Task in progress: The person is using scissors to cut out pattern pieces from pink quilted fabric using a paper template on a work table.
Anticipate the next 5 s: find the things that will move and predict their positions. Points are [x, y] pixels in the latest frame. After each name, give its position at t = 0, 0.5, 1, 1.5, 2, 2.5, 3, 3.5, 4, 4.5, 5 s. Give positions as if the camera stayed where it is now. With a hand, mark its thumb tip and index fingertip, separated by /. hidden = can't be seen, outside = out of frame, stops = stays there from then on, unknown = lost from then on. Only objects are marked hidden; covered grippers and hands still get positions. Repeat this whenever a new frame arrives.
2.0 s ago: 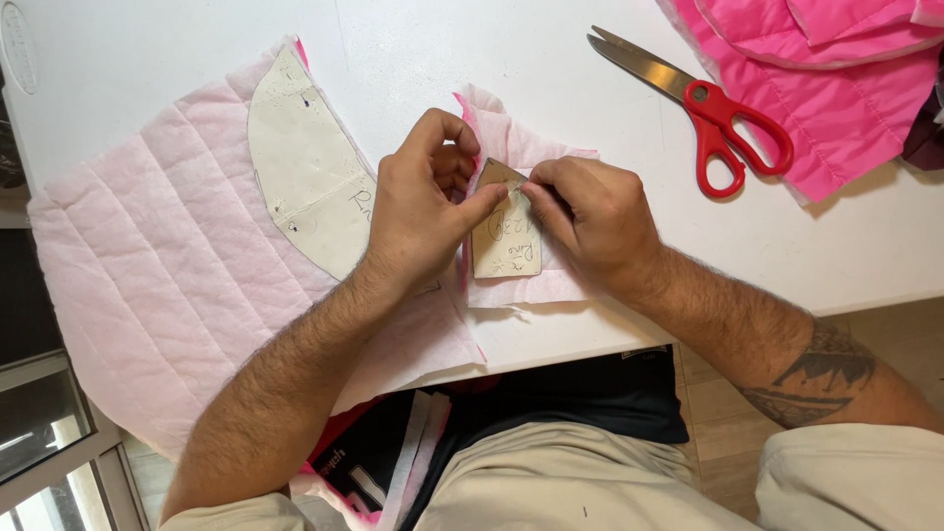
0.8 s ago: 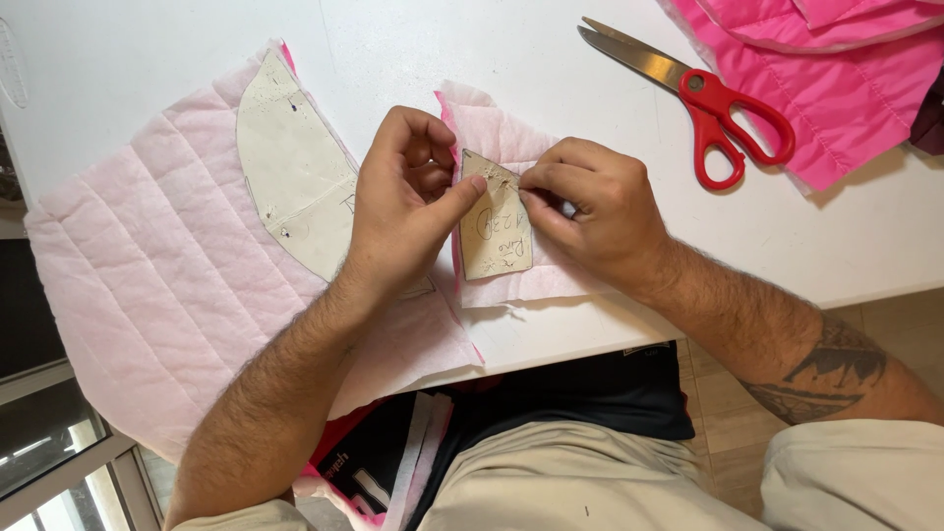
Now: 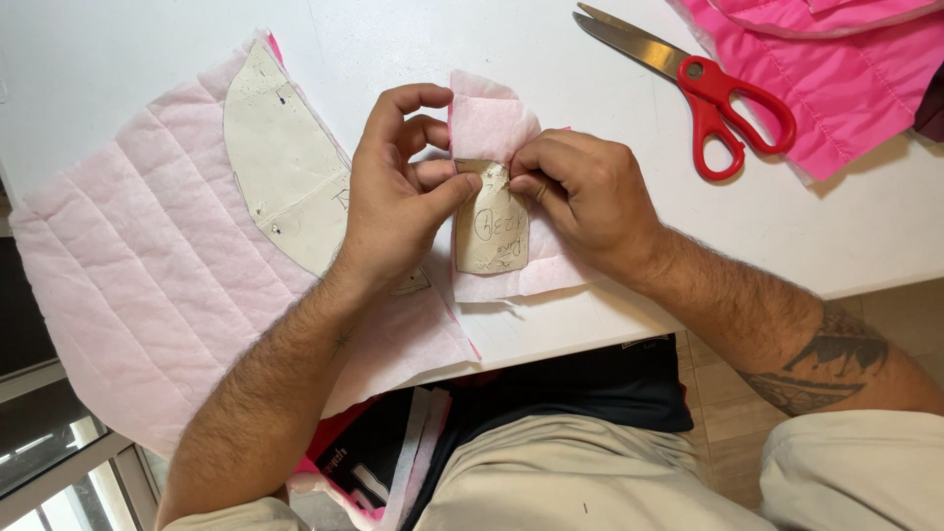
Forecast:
small angular paper template: [491, 221] [504, 219] [476, 204] [485, 209] [507, 208] [508, 209] [506, 198] [506, 193] [508, 192] [510, 208] [508, 202]
small pale pink quilted fabric scrap: [501, 140] [552, 199] [532, 180] [544, 187] [567, 187] [555, 167] [552, 158] stops
left hand: [472, 179]/[447, 102] [503, 227]/[440, 63] [466, 216]/[425, 81] [482, 222]/[430, 77] [501, 226]/[463, 77] [509, 236]/[477, 80] [500, 235]/[471, 81] [508, 234]/[486, 88] [507, 235]/[486, 90] [506, 244]/[491, 97] [512, 246]/[508, 97]
right hand: [505, 176]/[517, 175] [549, 152]/[567, 151] outside outside outside [549, 235]/[553, 233] [562, 222]/[563, 227] [538, 233]/[541, 236] [544, 227]/[540, 220] [545, 234]/[547, 234] [544, 227]/[541, 225]

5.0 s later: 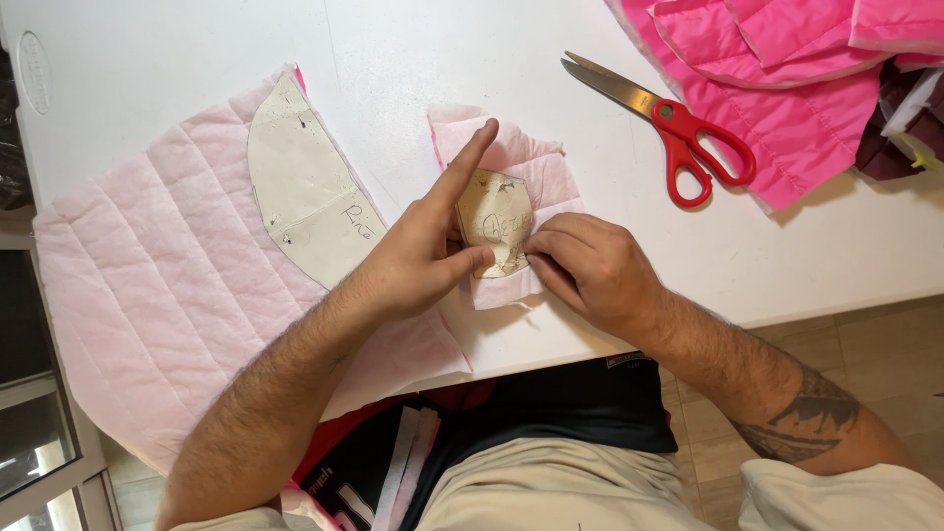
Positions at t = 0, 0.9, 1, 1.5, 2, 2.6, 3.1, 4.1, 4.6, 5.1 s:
red-handled scissors: [668, 114] [671, 115] [674, 115] [561, 240] [444, 243] [451, 226] [460, 207] [526, 239] [526, 241] [514, 228]
small angular paper template: [496, 223] [474, 197] [454, 168] [348, 117] [313, 137] [332, 142] [361, 150] [390, 171] [393, 177] [413, 187]
small pale pink quilted fabric scrap: [538, 184] [525, 158] [500, 108] [341, 21] [274, 16] [294, 34] [332, 37] [430, 76] [428, 83] [430, 94]
left hand: [498, 263]/[496, 128] [479, 194]/[364, 70] [455, 177]/[315, 62] [332, 128]/[286, 84] [307, 160]/[225, 111] [332, 169]/[251, 113] [358, 169]/[290, 109] [394, 175]/[338, 109] [398, 179]/[346, 124] [416, 187]/[372, 133]
right hand: [529, 247]/[526, 246] [691, 180]/[718, 132] [690, 178]/[719, 143] [559, 341]/[538, 236] [419, 303]/[429, 257] [430, 274]/[442, 238] [434, 253]/[441, 224] [520, 281]/[521, 255] [523, 280]/[527, 252] [508, 270]/[510, 243]

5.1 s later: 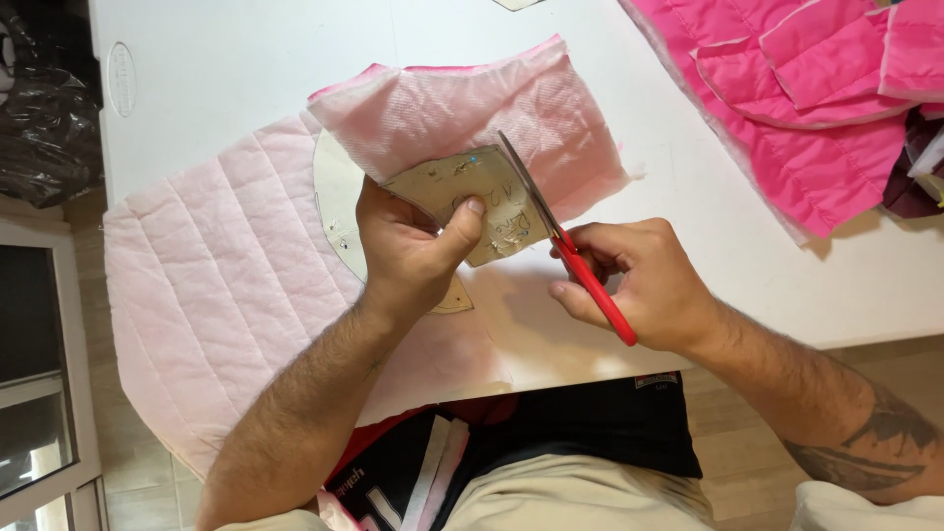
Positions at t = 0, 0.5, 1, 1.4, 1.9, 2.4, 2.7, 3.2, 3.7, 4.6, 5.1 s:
red-handled scissors: [565, 245] [562, 233] [570, 240] [593, 247] [602, 247] [591, 237] [585, 232] [582, 222] [674, 163] [690, 158] [690, 158]
small angular paper template: [475, 202] [487, 216] [493, 217] [502, 249] [502, 256] [510, 254] [510, 257] [508, 263] [465, 190] [497, 229] [479, 204]
small pale pink quilted fabric scrap: [494, 118] [504, 135] [500, 129] [537, 158] [534, 164] [545, 165] [547, 166] [556, 150] [573, 151] stops
left hand: [477, 202]/[443, 151] [488, 216]/[465, 166] [481, 203]/[489, 191] [506, 219]/[506, 234] [511, 232]/[474, 255] [493, 212]/[464, 246] [495, 210]/[465, 248] [501, 217]/[468, 251] [439, 140]/[424, 187] [478, 184]/[495, 192] [446, 161]/[423, 208]
right hand: [558, 284]/[558, 260] [560, 272]/[560, 249] [556, 266]/[562, 256] [588, 288]/[597, 278] [607, 294]/[615, 265] [594, 287]/[604, 258] [591, 275]/[592, 242] [579, 266]/[580, 228] [657, 222]/[696, 148] [524, 188]/[529, 185] outside

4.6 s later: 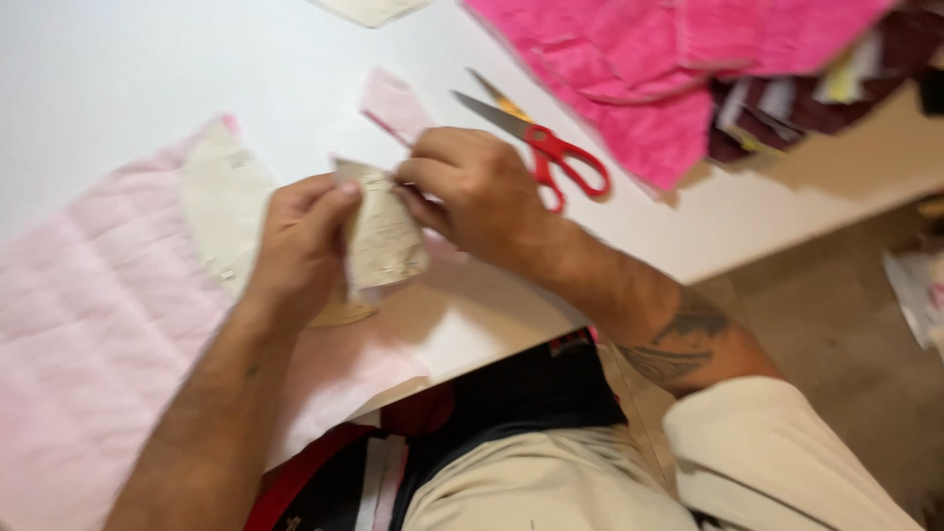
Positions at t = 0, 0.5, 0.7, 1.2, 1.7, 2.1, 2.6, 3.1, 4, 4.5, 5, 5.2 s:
small angular paper template: [381, 226] [369, 206] [369, 198] [395, 197] [405, 210] [415, 214] [373, 185] [413, 198] [517, 269] [515, 250] stops
pale pink angular fabric cutout: hidden hidden hidden hidden hidden hidden hidden hidden [432, 219] outside outside outside
left hand: [355, 187]/[375, 193] [323, 171]/[307, 220] [323, 165]/[322, 204] [351, 171]/[372, 183] [366, 170]/[387, 175] [376, 177]/[400, 190] [325, 158]/[312, 209] [374, 174]/[370, 171] [402, 195]/[377, 189] [385, 179]/[384, 182] [316, 146]/[318, 146] [395, 180]/[379, 167]
right hand: [397, 182]/[400, 178] [918, 124]/[918, 116] [870, 155]/[870, 144] [462, 240]/[454, 235] [538, 223]/[540, 227] [452, 241]/[451, 239] [905, 135]/[903, 132] [613, 202]/[619, 193] [463, 213]/[471, 182] outside [841, 13]/[859, 10] [598, 190]/[598, 164]

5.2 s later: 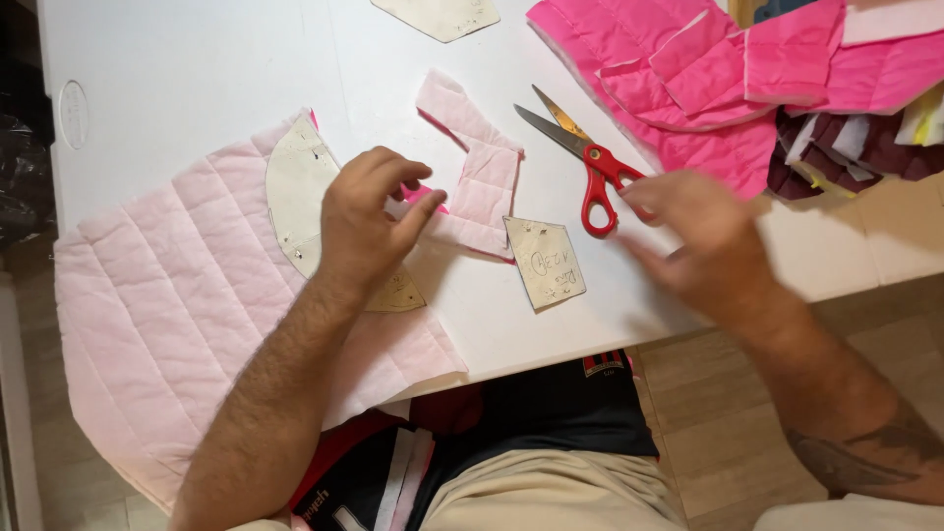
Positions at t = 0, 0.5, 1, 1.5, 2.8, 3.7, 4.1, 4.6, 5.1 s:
small angular paper template: [546, 261] [556, 237] [510, 216] stops
small pale pink quilted fabric scrap: [485, 159] [478, 160] [468, 128] [59, 117] [151, 417] stops
large pale pink quilted fabric: [199, 295] [199, 295] [199, 295] [199, 295] [172, 396] [204, 345] [236, 315] [369, 242] [337, 268]
semicircular paper template: [304, 204] [304, 204] [304, 204] [304, 204] [310, 311] [321, 310] [445, 315] [507, 384] [479, 381]
left hand: [438, 183]/[426, 171] [444, 201]/[438, 196] [426, 176]/[424, 175] [325, 148]/[325, 152] [179, 273]/[150, 237] outside/[5, 388] outside [102, 104]/[77, 72] [376, 319]/[296, 247]
right hand: [633, 212]/[636, 187] [548, 234]/[544, 174] [465, 185]/[454, 126] [191, 125]/[172, 67] [231, 213]/[226, 180] [212, 210]/[230, 198] [412, 178]/[437, 177] [577, 273]/[582, 286] [526, 272]/[540, 266]

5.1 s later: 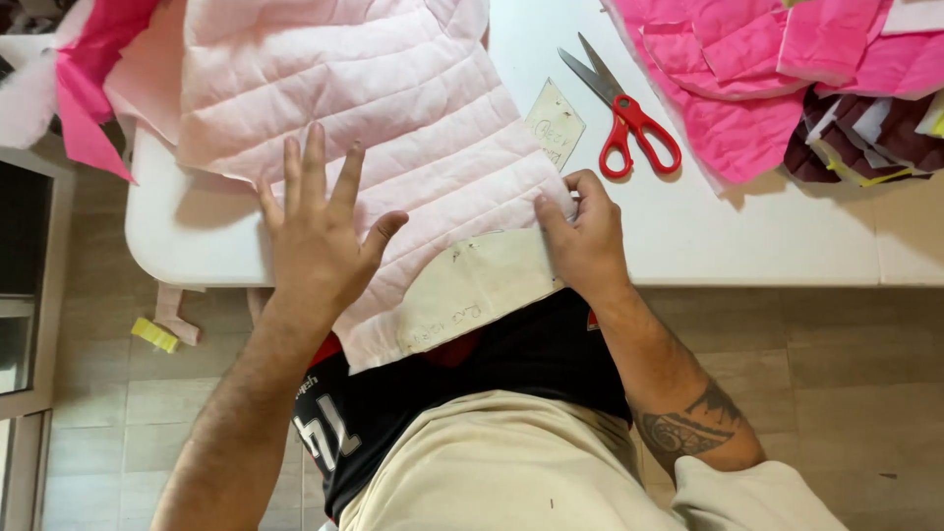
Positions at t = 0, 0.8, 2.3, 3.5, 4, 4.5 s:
red-handled scissors: [625, 109] [694, 151] [592, 346] [604, 371] [608, 386] [575, 377]
large pale pink quilted fabric: [376, 148] [371, 210] [362, 241] [357, 243] [374, 240] [383, 236]
semicircular paper template: [479, 285] [421, 304] [404, 316] [403, 321] [429, 320] [449, 318]
left hand: [400, 203]/[344, 127] [496, 387]/[489, 381] [479, 327]/[478, 310] [456, 334]/[452, 298] [513, 334]/[493, 302] [538, 329]/[525, 323]
right hand: [542, 201]/[556, 203] [705, 201]/[708, 153] [622, 381]/[603, 364] [630, 404]/[630, 375] [600, 424]/[597, 391] [565, 409]/[568, 393]

